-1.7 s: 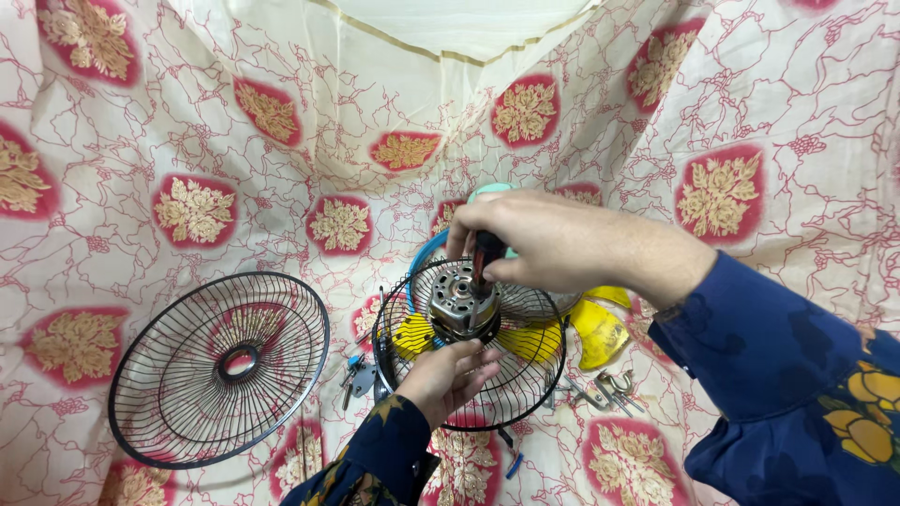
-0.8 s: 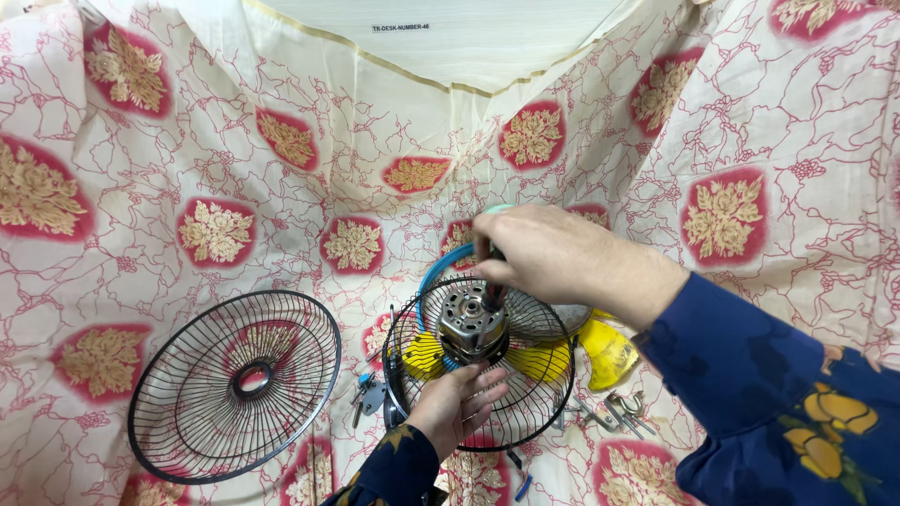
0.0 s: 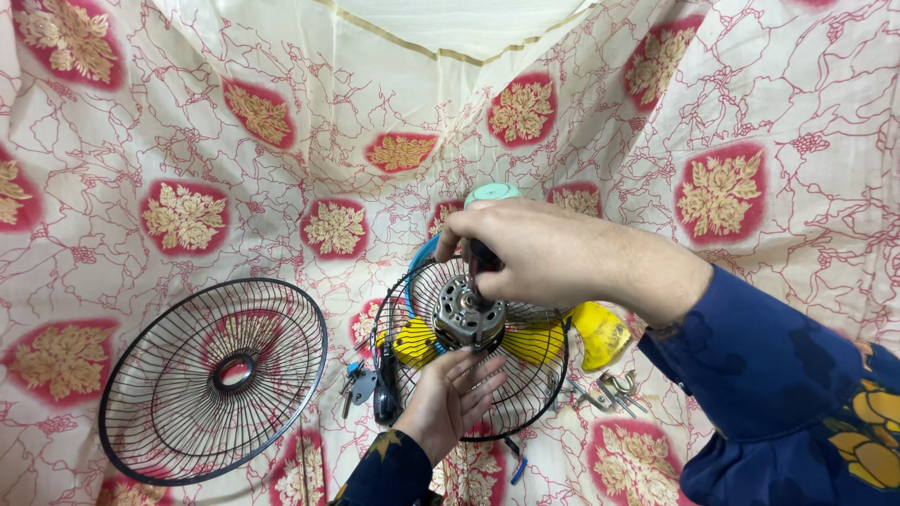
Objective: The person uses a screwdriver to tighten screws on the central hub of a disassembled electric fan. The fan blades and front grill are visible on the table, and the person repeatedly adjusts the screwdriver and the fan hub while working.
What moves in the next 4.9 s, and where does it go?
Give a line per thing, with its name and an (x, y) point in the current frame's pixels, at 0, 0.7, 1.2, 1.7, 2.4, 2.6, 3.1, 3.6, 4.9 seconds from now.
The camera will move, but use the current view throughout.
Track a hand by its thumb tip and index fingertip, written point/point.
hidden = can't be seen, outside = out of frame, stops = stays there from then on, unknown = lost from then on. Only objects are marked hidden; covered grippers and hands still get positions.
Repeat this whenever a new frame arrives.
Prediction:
red and black handled screwdriver: (482, 263) (476, 274) (468, 279) (488, 279) (483, 290) (481, 274) (481, 269) (493, 267) (473, 269)
right hand: (479, 282)/(445, 251) (455, 304)/(451, 245) (451, 304)/(437, 256) (484, 302)/(460, 266) (463, 278)/(485, 237) (475, 294)/(455, 276) (478, 287)/(456, 261) (492, 273)/(475, 254) (474, 294)/(449, 264)

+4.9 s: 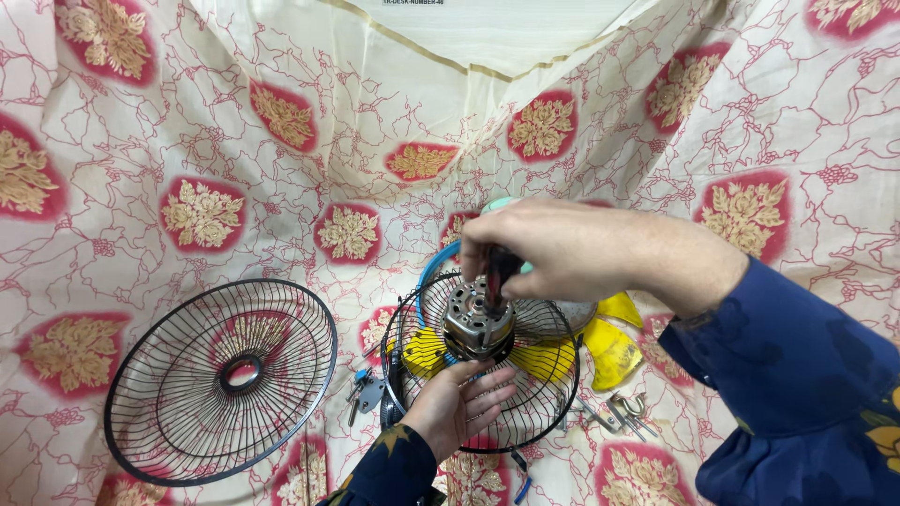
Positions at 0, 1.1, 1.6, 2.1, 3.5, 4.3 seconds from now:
red and black handled screwdriver: (498, 277) (501, 280) (503, 276) (527, 289) (526, 379) (528, 377)
left hand: (471, 364)/(493, 363) (458, 320)/(497, 362) (463, 320)/(487, 360) (457, 323)/(480, 366) (475, 356)/(480, 341) (465, 354)/(481, 335)
right hand: (498, 300)/(474, 270) (493, 304)/(474, 262) (494, 300)/(470, 258) (545, 298)/(514, 277) (501, 368)/(500, 367) (504, 369)/(496, 365)

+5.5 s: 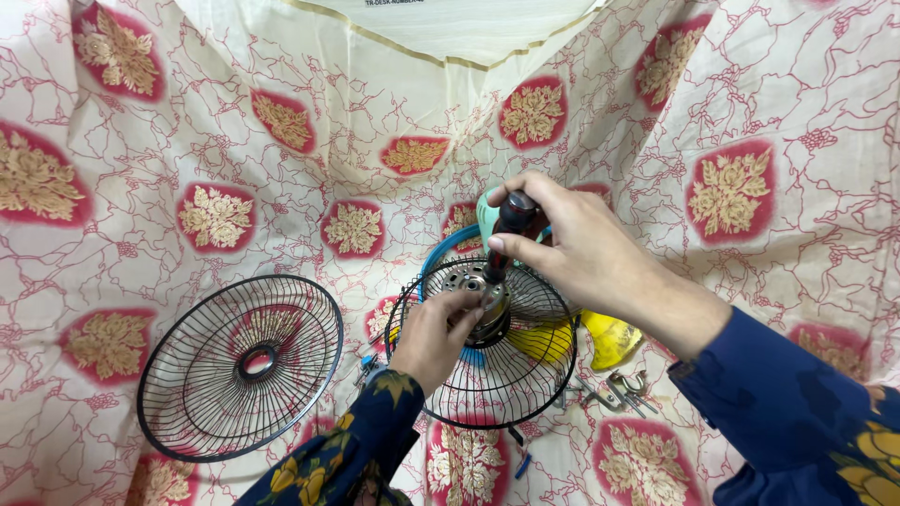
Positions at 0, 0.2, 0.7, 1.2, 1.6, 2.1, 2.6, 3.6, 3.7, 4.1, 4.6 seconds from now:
red and black handled screwdriver: (503, 246) (493, 243) (490, 250) (487, 251) (489, 255) (490, 252) (494, 248) (485, 250) (490, 246) (497, 256) (497, 245)
left hand: (477, 313)/(481, 299) (477, 311)/(481, 297) (476, 316)/(481, 300) (476, 317)/(482, 300) (481, 318)/(482, 305) (491, 311)/(482, 302) (489, 299)/(481, 290) stops
right hand: (491, 242)/(495, 201) (481, 237)/(483, 198) (476, 244)/(477, 201) (474, 248)/(471, 204) (470, 240)/(478, 219) (466, 233)/(462, 202) (473, 233)/(456, 200) (464, 249)/(457, 210) (464, 229)/(484, 208) (466, 245)/(483, 225) (475, 229)/(495, 215)

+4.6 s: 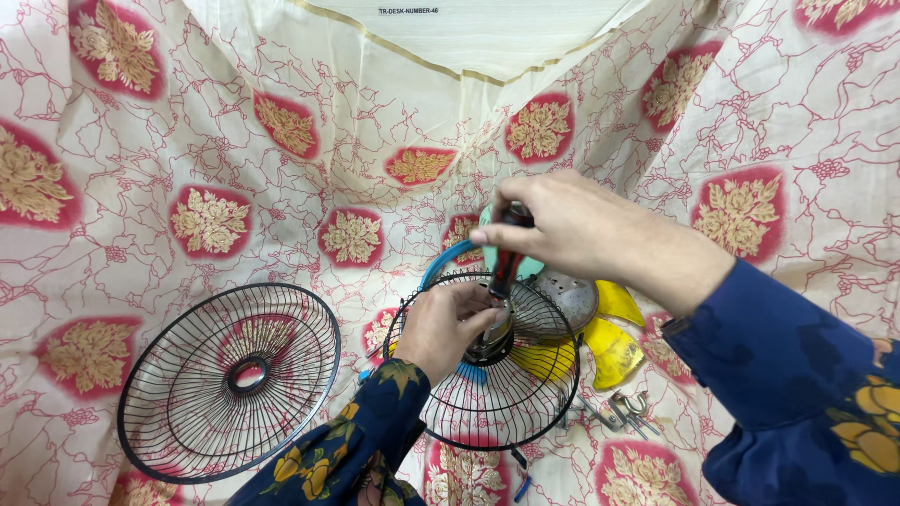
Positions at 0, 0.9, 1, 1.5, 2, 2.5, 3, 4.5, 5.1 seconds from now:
red and black handled screwdriver: (508, 260) (509, 267) (505, 265) (495, 267) (498, 267) (496, 267) (479, 265) (508, 271) (501, 275)
left hand: (500, 317)/(493, 306) (499, 325)/(491, 318) (500, 323)/(494, 311) (497, 323)/(497, 306) (497, 322)/(492, 307) (497, 321)/(494, 304) (491, 320)/(487, 302) (498, 357)/(449, 284) (489, 357)/(444, 282)
right hand: (487, 243)/(507, 230) (493, 250)/(509, 227) (490, 249)/(491, 228) (496, 260)/(482, 234) (488, 255)/(474, 229) (510, 365)/(503, 357) (507, 355)/(493, 361) (488, 255)/(502, 229) (484, 290)/(469, 251)

